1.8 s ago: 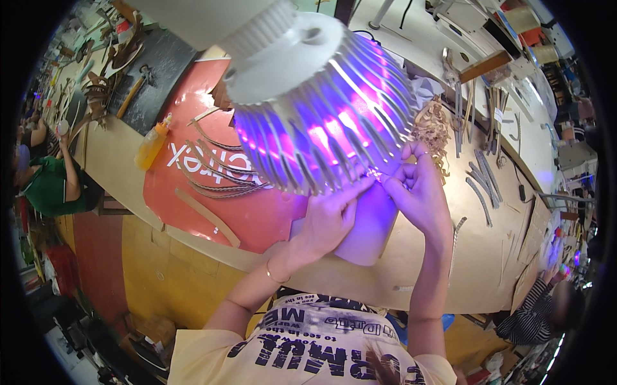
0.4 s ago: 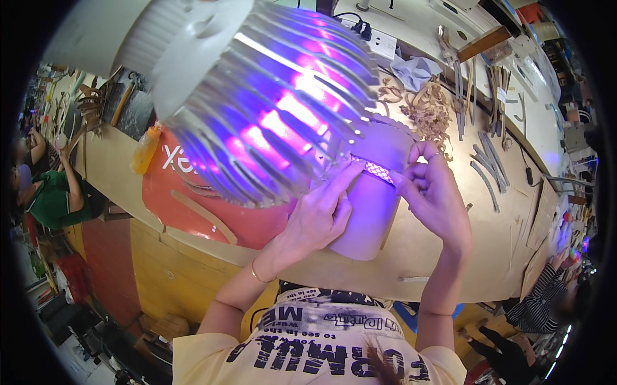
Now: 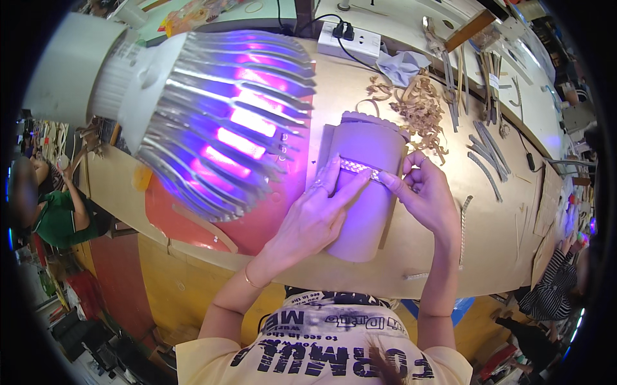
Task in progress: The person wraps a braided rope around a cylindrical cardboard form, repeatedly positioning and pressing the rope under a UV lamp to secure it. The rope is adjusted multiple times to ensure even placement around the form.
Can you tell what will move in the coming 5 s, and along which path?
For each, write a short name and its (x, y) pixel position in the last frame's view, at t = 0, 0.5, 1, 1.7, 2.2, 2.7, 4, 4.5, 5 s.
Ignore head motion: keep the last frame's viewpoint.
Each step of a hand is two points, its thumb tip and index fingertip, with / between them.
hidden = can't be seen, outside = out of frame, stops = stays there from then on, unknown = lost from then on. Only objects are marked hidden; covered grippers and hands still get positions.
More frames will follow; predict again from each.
silver braided rope: (362, 170) (358, 193) (344, 192) (338, 192) (343, 191) (346, 188) (401, 186) (408, 191) (398, 195)
brown leather strip: (360, 174) (356, 198) (343, 196) (338, 197) (343, 196) (346, 192) (399, 191) (406, 196) (396, 199)
left hand: (334, 201)/(364, 172) (326, 218)/(347, 187) (338, 224)/(358, 195) (341, 223)/(361, 195) (341, 224)/(361, 195) (339, 223)/(360, 191) (319, 225)/(348, 186) (323, 217)/(345, 186) (349, 232)/(363, 198)
right hand: (382, 175)/(403, 179) (369, 173)/(385, 184) (368, 177)/(385, 180) (374, 173)/(387, 179) (377, 179)/(390, 185) (375, 181)/(387, 186) (383, 193)/(389, 201) (380, 190)/(391, 206) (377, 189)/(384, 204)

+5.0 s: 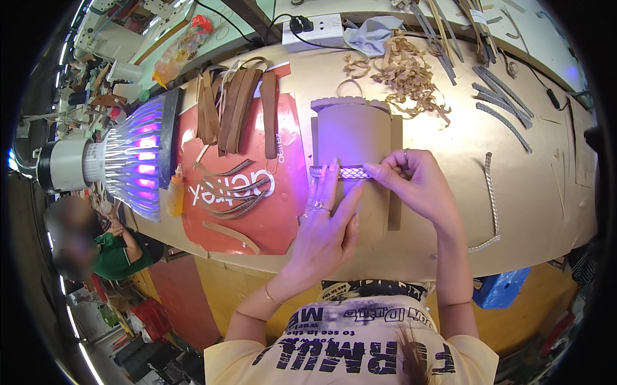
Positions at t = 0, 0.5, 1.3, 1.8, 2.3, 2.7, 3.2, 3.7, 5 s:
silver braided rope: (347, 173) (348, 174) (348, 177) (354, 163) (344, 167) (309, 186) (237, 175) (225, 198) (225, 198)
silver braided rope: (492, 195) (492, 195) (492, 195) (492, 195) (492, 195) (492, 195) (492, 195) (492, 195) (424, 181)
brown leather strip: (347, 178) (348, 179) (347, 181) (355, 168) (348, 170) (312, 189) (238, 177) (227, 199) (227, 199)
left hand: (352, 218)/(356, 181) (352, 221)/(357, 178) (352, 221)/(356, 180) (353, 208)/(358, 175) (339, 181)/(335, 166) (299, 214)/(294, 204) (240, 191)/(239, 176) (377, 203)/(388, 187) (346, 206)/(346, 205)
right hand: (367, 169)/(382, 183) (371, 168)/(388, 179) (368, 168)/(384, 182) (392, 146)/(404, 160) outside outside (498, 350)/outside (424, 298)/(416, 292) (419, 192)/(408, 206)

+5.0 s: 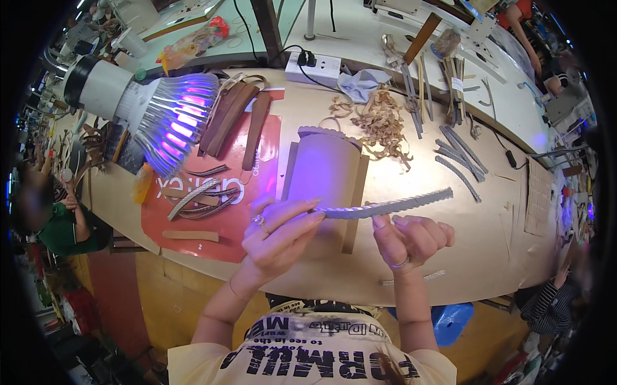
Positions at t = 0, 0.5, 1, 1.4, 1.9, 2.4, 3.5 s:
silver braided rope: (382, 209) (363, 203) (319, 171) (307, 155) (304, 165) (277, 166) (319, 254)
left hand: (314, 218)/(317, 215) (288, 217)/(283, 217) (270, 172)/(279, 166) (265, 150)/(272, 135) (223, 142)/(230, 136) (222, 145)/(233, 134) (270, 183)/(282, 196)
right hand: (378, 214)/(370, 220) (341, 209)/(326, 223) (326, 185)/(325, 171) (306, 166)/(305, 166) (288, 159)/(286, 174) (263, 145)/(254, 149) (334, 315)/(328, 300)

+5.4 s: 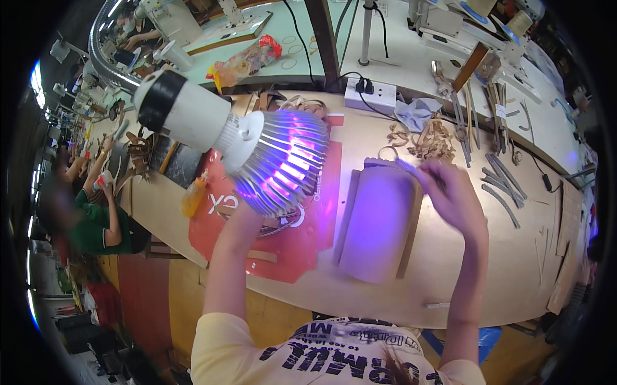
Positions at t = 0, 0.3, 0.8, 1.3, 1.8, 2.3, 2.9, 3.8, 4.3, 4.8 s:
silver braided rope: (409, 167) (349, 101) (328, 106) (328, 109) (328, 109) (326, 111) (322, 109) (426, 170) (372, 193) (377, 198)
brown leather strip: hidden hidden hidden hidden hidden hidden (339, 278) (384, 196) (372, 200) (369, 205)
left hand: (325, 124)/(323, 120) (324, 124)/(322, 119) (322, 122)/(321, 117) (321, 125)/(319, 121) (321, 125)/(319, 121) (320, 124)/(320, 119) (332, 271)/(334, 269) (359, 194)/(346, 173) (358, 197)/(348, 175) (357, 202)/(342, 173)
right hand: (416, 172)/(418, 174) (352, 107)/(355, 116) (327, 121)/(338, 112) (326, 121)/(337, 114) (325, 121)/(337, 116) (324, 124)/(336, 116) (326, 120)/(334, 110) (415, 185)/(432, 166) (376, 194)/(376, 200) (375, 196)/(378, 199)

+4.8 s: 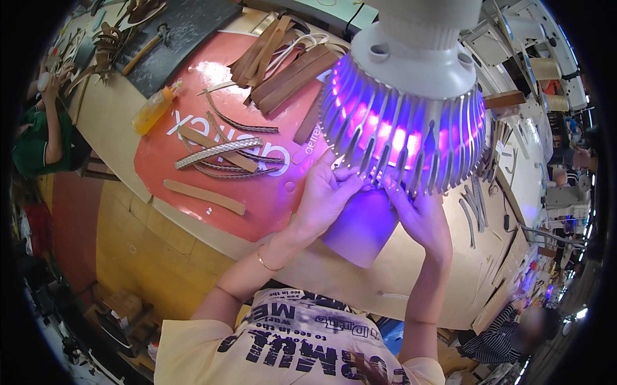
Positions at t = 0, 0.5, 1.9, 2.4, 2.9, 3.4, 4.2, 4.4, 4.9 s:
silver braided rope: (386, 181) (382, 181) hidden hidden (386, 182) (390, 190) (376, 192) (376, 192) (385, 191)
brown leather strip: (374, 186) (372, 187) hidden hidden (384, 187) (387, 194) (373, 196) (373, 195) (383, 195)
left hand: (362, 177)/(354, 140) (363, 177)/(357, 144) (362, 165)/(356, 150) (353, 172)/(355, 155) (355, 194)/(375, 175) (353, 199)/(380, 179) (353, 218)/(376, 193) (363, 225)/(377, 197) (367, 228)/(389, 204)
right hand: (387, 179)/(384, 182) (386, 180)/(383, 184) (394, 184)/(403, 166) (390, 181)/(403, 166) (393, 183)/(401, 171) (401, 195)/(405, 197) (384, 182)/(390, 193) (383, 187)/(394, 201) (405, 195)/(408, 209)

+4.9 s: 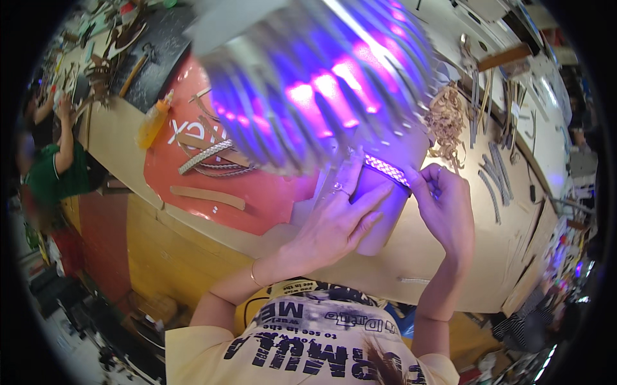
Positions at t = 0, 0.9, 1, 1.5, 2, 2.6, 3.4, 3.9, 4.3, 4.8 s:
left hand: (371, 212)/(390, 183) (389, 208)/(399, 181) (388, 210)/(398, 183) (384, 222)/(393, 184) (383, 233)/(381, 174) (382, 234)/(384, 173) (377, 232)/(381, 175) (375, 224)/(373, 169) (377, 233)/(382, 180) (373, 233)/(381, 180)
right hand: (409, 172)/(416, 187) (412, 163)/(419, 173) (408, 157)/(416, 166) (410, 167)/(421, 182) (413, 165)/(421, 181) (409, 172)/(417, 188) (404, 173)/(412, 188) (389, 167)/(407, 181) (408, 177)/(416, 190) (413, 192)/(420, 204)

